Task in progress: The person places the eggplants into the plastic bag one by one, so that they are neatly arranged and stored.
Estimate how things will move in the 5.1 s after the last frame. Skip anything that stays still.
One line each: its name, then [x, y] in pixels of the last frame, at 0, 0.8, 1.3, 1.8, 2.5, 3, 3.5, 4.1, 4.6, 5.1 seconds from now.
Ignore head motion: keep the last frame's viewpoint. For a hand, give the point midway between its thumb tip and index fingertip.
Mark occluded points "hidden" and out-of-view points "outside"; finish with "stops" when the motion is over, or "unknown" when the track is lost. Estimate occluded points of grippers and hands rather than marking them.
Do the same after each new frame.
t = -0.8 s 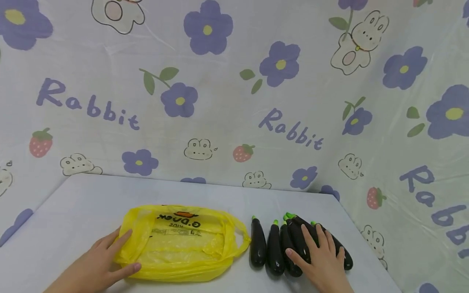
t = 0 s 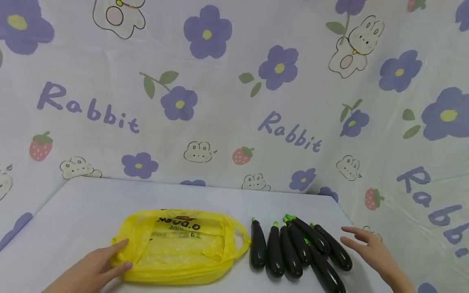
dark purple eggplant with green stem: [333, 247] [333, 247] [334, 247] [334, 248] [334, 248] [335, 245] [339, 241] [328, 234] [307, 237] [277, 245]
right hand: [334, 224] [332, 229] [329, 236] [328, 236] [329, 237] [330, 234] [332, 231] [323, 225] [304, 227] [280, 232]

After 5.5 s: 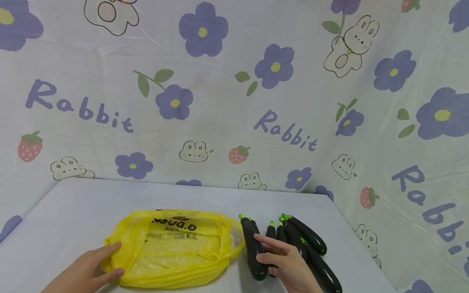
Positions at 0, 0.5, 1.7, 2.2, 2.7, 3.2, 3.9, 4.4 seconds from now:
dark purple eggplant with green stem: [254, 248] [226, 255] [169, 254] [149, 248] [140, 248] stops
right hand: [258, 235] [232, 240] [181, 239] [161, 234] [150, 235] [147, 239] stops

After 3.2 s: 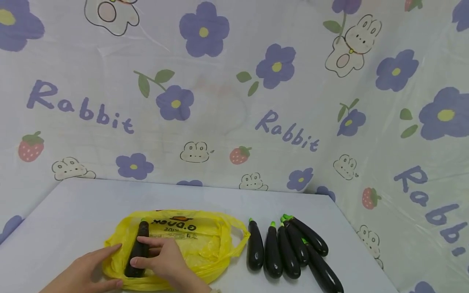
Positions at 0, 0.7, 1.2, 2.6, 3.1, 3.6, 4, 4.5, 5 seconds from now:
right hand: [148, 240] [148, 241] [148, 241] [198, 229] [225, 232] [251, 229] [272, 227] [306, 229] [324, 235]

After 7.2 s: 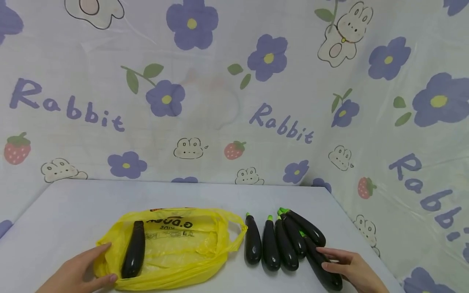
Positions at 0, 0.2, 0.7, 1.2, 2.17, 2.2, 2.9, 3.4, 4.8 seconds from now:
dark purple eggplant with green stem: [322, 263] [323, 263] [322, 256] [322, 254] [313, 243] [312, 243] [291, 250] [279, 254] [184, 260]
right hand: [314, 245] [314, 244] [318, 240] [319, 238] [312, 225] [311, 225] [293, 231] [282, 234] [193, 239]

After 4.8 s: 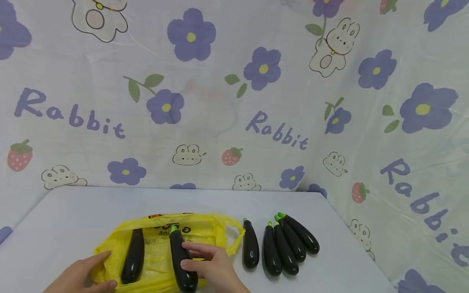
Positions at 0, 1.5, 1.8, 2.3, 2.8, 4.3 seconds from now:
dark purple eggplant with green stem: [182, 260] [157, 258] [157, 256] [152, 256] stops
right hand: [191, 242] [168, 238] [166, 236] [161, 241] stops

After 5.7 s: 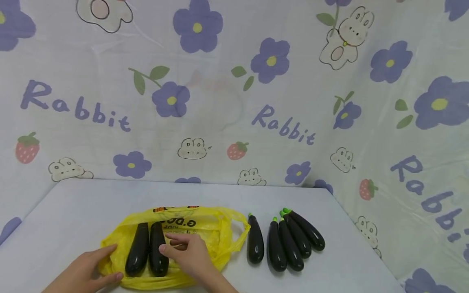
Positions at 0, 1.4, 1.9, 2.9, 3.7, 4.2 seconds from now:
right hand: [173, 231] [292, 219] [312, 220] [310, 225] stops

